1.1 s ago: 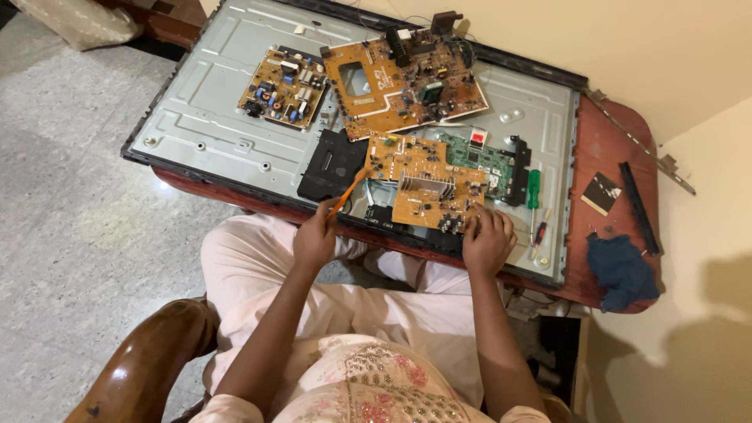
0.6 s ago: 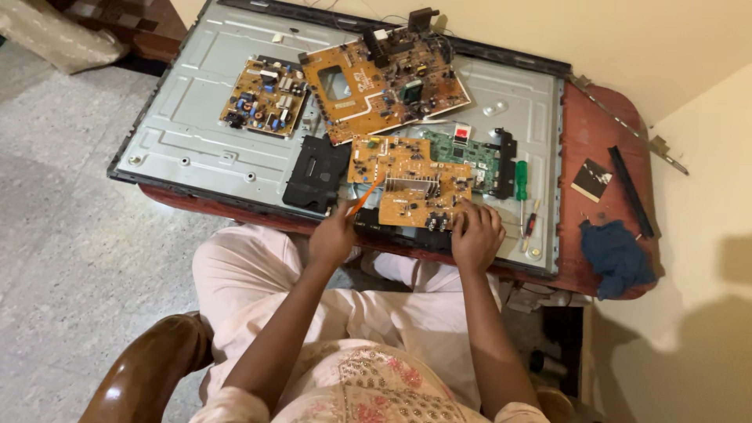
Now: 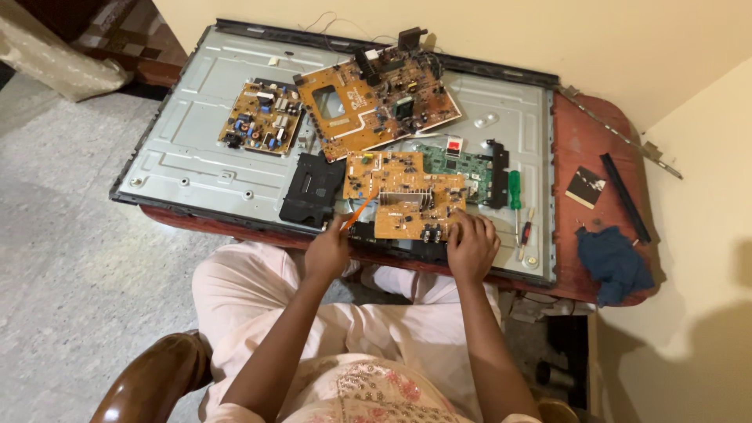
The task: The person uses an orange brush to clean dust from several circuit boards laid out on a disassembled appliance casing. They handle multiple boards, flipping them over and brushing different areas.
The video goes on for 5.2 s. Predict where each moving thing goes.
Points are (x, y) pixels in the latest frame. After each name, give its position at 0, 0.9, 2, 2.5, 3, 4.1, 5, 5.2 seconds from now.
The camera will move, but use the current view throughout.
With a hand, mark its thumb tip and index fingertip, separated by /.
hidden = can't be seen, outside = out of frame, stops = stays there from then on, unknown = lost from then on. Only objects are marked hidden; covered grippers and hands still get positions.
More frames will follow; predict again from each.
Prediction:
orange brush: (358, 211) (359, 187) (394, 183) (382, 180) (353, 183) (348, 215) (386, 207) (369, 210)
left hand: (345, 233)/(348, 217) (341, 193)/(360, 184) (363, 179)/(384, 174) (355, 193)/(372, 183) (345, 197)/(346, 192) (339, 237)/(349, 212) (351, 220)/(375, 206) (329, 220)/(352, 209)

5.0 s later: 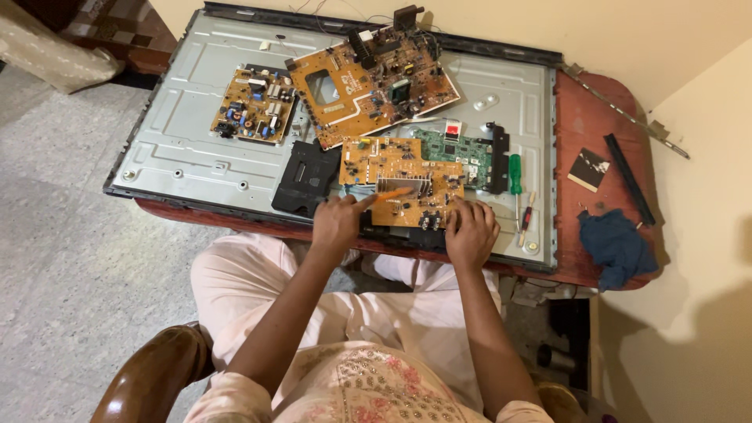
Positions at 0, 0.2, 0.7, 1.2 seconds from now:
orange brush: (385, 195) (368, 199) (382, 197) (391, 218)
left hand: (349, 209)/(374, 194) (328, 210)/(350, 198) (344, 211)/(366, 197) (368, 236)/(380, 220)

